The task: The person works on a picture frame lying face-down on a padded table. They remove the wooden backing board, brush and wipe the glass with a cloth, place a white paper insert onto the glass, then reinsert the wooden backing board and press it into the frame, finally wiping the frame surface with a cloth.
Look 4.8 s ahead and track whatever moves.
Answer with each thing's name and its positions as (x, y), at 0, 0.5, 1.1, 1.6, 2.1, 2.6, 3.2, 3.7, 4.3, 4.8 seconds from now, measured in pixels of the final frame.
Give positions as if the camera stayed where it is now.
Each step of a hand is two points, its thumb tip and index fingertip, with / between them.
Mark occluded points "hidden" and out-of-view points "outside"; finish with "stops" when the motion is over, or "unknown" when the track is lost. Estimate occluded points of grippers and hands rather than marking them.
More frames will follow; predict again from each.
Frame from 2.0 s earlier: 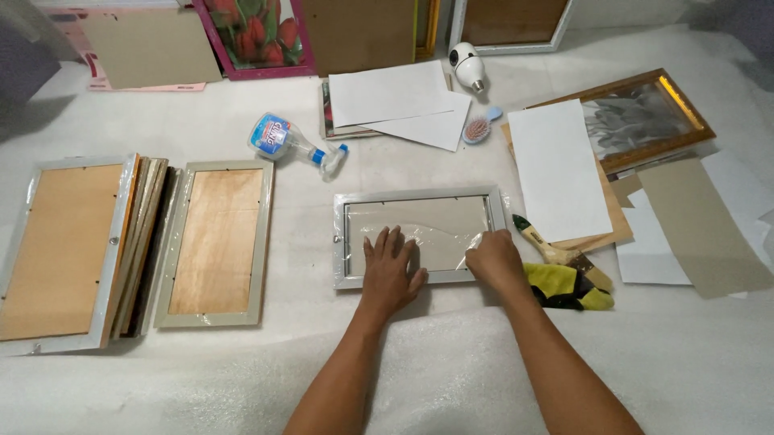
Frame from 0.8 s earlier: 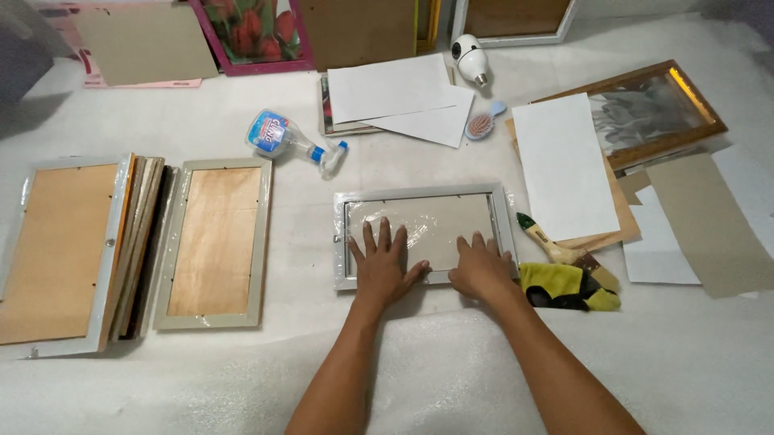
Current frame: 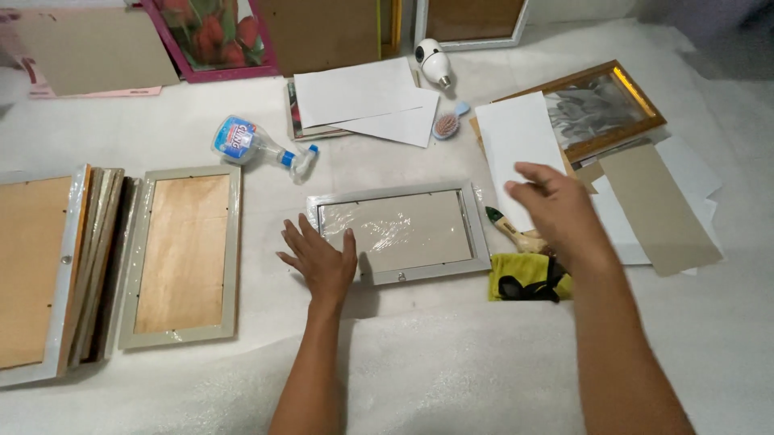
light plywood backing board: (566, 167) (569, 202) (567, 169) (653, 139) (508, 185) (456, 242) (398, 252) (383, 186) (373, 175) (365, 183)
white paper sheet: (520, 147) (520, 147) (529, 160) (527, 174) stops
left hand: (350, 232)/(301, 215) (353, 237)/(309, 216) (356, 239)/(315, 216) (390, 288)/(382, 261) (422, 381)/(403, 352) (387, 346)/(349, 347) (280, 238)/(286, 220) (277, 220)/(269, 208) (271, 218)/(267, 202) (246, 225)/(251, 193)
right hand: (508, 192)/(519, 173) (566, 225)/(596, 207) (581, 210)/(597, 207) (696, 199)/(689, 193) (591, 220)/(590, 212) (559, 242)/(554, 232) (491, 190)/(486, 183) (492, 206)/(479, 175) (493, 209)/(474, 166) (471, 208)/(461, 172)

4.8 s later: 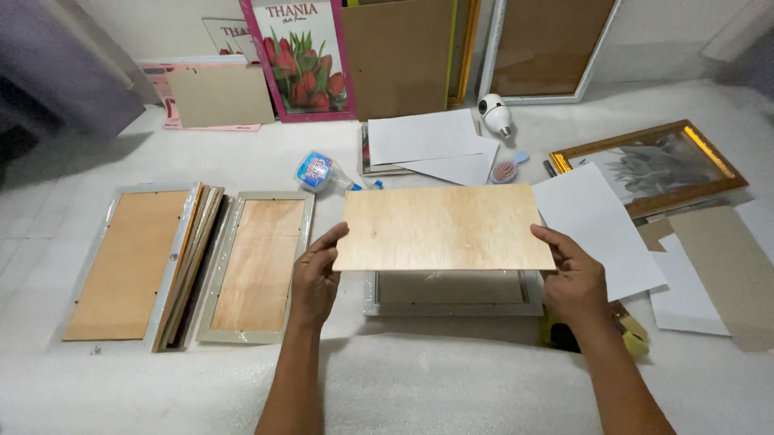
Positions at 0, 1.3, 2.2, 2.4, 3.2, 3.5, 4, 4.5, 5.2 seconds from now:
light plywood backing board: (443, 228) (404, 267) (417, 273) (419, 273) (427, 274) (430, 274) (436, 271) (440, 272) (447, 271)
left hand: (333, 254)/(339, 227) (333, 274)/(332, 261) (370, 284)/(348, 275) (373, 285)/(349, 278) (378, 290)/(354, 275) (377, 291)/(355, 276) (380, 291)/(368, 283) (378, 290)/(365, 275) (386, 298)/(380, 293)
right hand: (542, 262)/(534, 227) (519, 318)/(507, 301) (484, 326)/(472, 295) (501, 308)/(497, 285) (503, 297)/(521, 278) (504, 299)/(517, 277) (503, 301)/(512, 278) (505, 303)/(520, 279) (503, 307)/(520, 282)

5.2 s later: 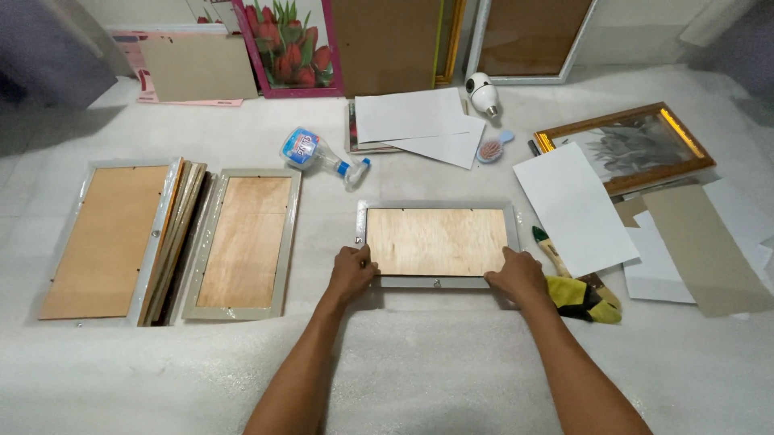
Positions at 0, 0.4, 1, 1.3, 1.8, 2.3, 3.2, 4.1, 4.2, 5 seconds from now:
left hand: (378, 267)/(371, 264) (383, 279)/(368, 244) (385, 276)/(368, 247) (387, 274)/(385, 242) (384, 271)/(388, 251) (387, 267)/(391, 250) (382, 267)/(388, 251) (390, 269)/(389, 254) (394, 274)/(390, 253) (387, 267)/(364, 244)
right hand: (490, 276)/(506, 253) (488, 275)/(503, 252) (488, 274)/(504, 252) (487, 275)/(503, 254) (474, 270)/(484, 246) (421, 273)/(416, 285) (409, 269)/(409, 285) (426, 275)/(431, 278) (464, 275)/(462, 267) (501, 301)/(495, 269)

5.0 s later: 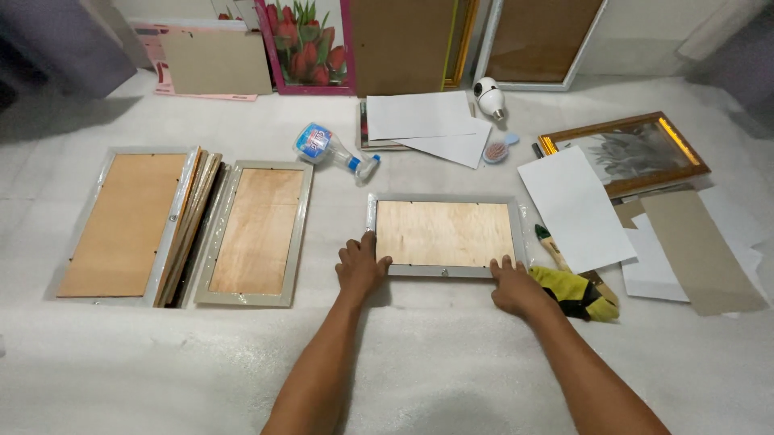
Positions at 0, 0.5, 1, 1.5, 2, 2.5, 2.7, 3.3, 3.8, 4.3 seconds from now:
yellow and black cloth: (574, 295) (574, 295) (574, 295) (574, 295) (563, 294) (493, 267) (512, 269) (518, 268) (512, 284) (460, 256)
left hand: (391, 258)/(370, 236) (391, 257)/(372, 232) (392, 256)/(376, 231) (387, 255)/(354, 235) (386, 255)/(341, 241) stops
right hand: (501, 295)/(495, 264) (497, 276)/(497, 267) (498, 268)/(514, 237) (515, 273)/(535, 250) (536, 261)/(543, 255) (466, 284)/(458, 277) (486, 282)/(486, 282) (520, 227)/(522, 222) (494, 244)/(498, 242) (458, 218)/(460, 211)

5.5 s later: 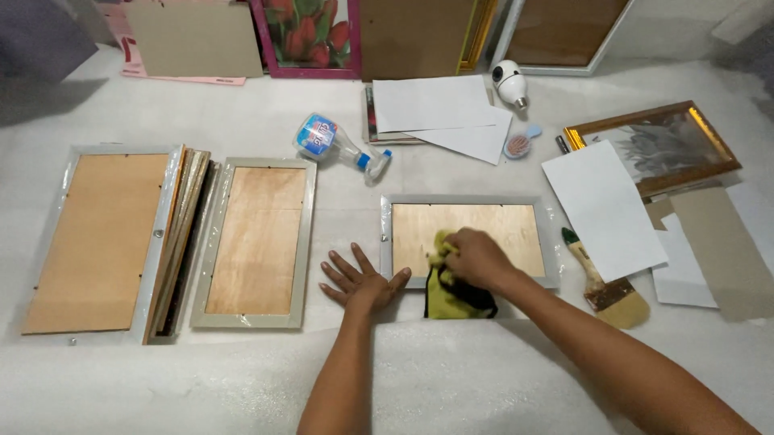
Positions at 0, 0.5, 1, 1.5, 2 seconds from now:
yellow and black cloth: (457, 284) (447, 237) (526, 238) (413, 227) (595, 292)
right hand: (452, 260)/(448, 250) (446, 254)/(440, 225) (528, 237)/(527, 233) (405, 242)/(399, 223) (609, 269)/(598, 256)

